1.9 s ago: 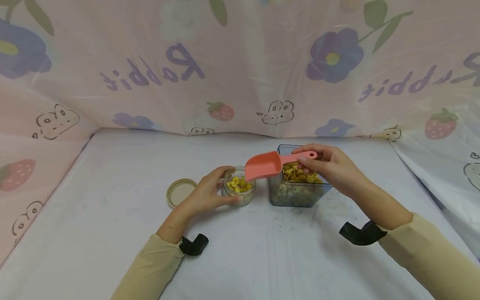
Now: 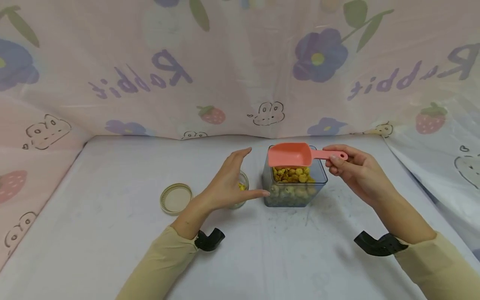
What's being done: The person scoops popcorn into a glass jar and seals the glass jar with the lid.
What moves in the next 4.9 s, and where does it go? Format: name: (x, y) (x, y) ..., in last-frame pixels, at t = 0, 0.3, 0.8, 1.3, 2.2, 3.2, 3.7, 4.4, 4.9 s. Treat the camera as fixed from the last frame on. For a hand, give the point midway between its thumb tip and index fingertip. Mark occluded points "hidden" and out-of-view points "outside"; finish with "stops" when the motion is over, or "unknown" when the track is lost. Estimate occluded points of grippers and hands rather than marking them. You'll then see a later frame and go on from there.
pink plastic scoop: (295, 155) (299, 156) (306, 156) (309, 155) (313, 153) (305, 156) (306, 158) (299, 167) (291, 169)
left hand: (261, 171) (272, 168) (280, 165) (282, 164) unknown
right hand: (331, 156) (336, 157) (342, 158) (344, 156) (347, 147) (334, 150) (333, 155) (328, 162) (312, 164)

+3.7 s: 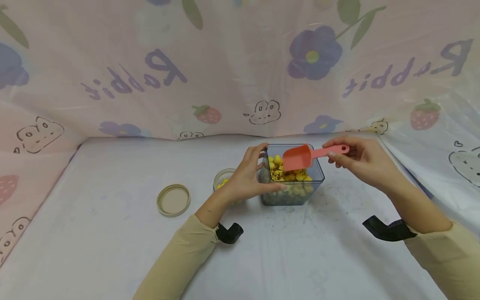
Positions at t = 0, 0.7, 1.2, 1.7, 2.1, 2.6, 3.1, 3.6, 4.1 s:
pink plastic scoop: (302, 157) (296, 166) (288, 167) (289, 171) (292, 170) (295, 167) (295, 160) (295, 159) (296, 155)
right hand: (330, 152) (325, 159) (309, 162) (314, 165) (317, 164) (322, 162) (325, 160) (327, 159) (328, 156)

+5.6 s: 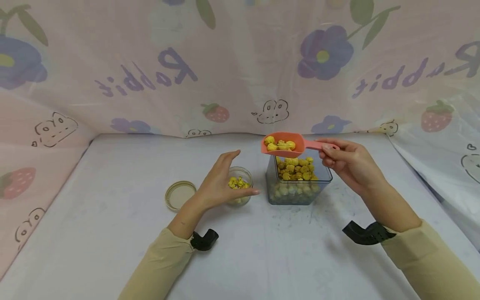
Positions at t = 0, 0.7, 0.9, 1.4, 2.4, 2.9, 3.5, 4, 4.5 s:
pink plastic scoop: (289, 145) (274, 147) (270, 149) (265, 155) (260, 162) (260, 165) (258, 166) (258, 166) (263, 164)
right hand: (323, 145) (307, 145) (303, 146) (294, 149) (286, 153) (286, 155) (282, 154) (282, 155) (288, 153)

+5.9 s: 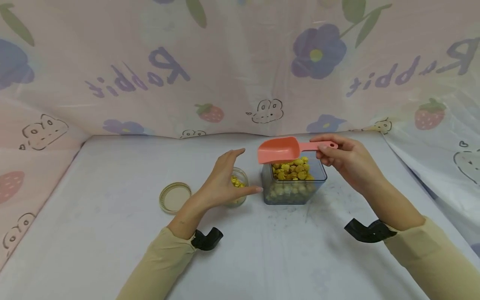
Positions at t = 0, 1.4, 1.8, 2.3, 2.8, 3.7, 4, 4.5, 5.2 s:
pink plastic scoop: (284, 150) (310, 151) (311, 152) (310, 155) (308, 157) (298, 164) (294, 164) stops
left hand: (254, 169) (281, 162) stops
right hand: (318, 144) (342, 145) (341, 144) (334, 144) (331, 148) (318, 155) (316, 156) (314, 160) (316, 156)

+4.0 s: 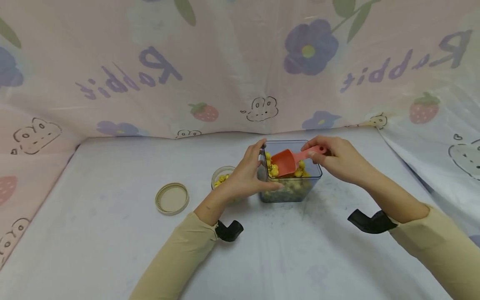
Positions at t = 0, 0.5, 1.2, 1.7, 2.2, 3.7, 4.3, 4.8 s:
pink plastic scoop: (289, 162) (285, 163) (287, 163) (286, 164) (289, 159) (293, 153) (292, 152) (286, 148)
left hand: (277, 162) (278, 162) (277, 162) (277, 161) (277, 161) (277, 162) (276, 162) (258, 161)
right hand: (310, 153) (308, 157) (310, 153) (310, 154) (316, 151) (323, 155) (324, 153) (319, 149)

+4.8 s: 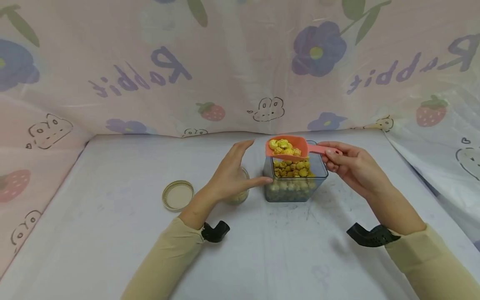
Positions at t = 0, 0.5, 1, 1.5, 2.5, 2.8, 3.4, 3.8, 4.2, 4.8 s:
pink plastic scoop: (293, 148) (285, 144) (269, 144) (260, 147) (255, 158) (254, 160) (254, 162) (255, 162) (256, 162) (259, 157)
left hand: (264, 160) (247, 163) (239, 169) (238, 180) stops
right hand: (326, 149) (318, 144) (303, 143) (289, 143) (280, 148) (279, 150) (278, 149) (278, 149) (280, 149) (286, 147)

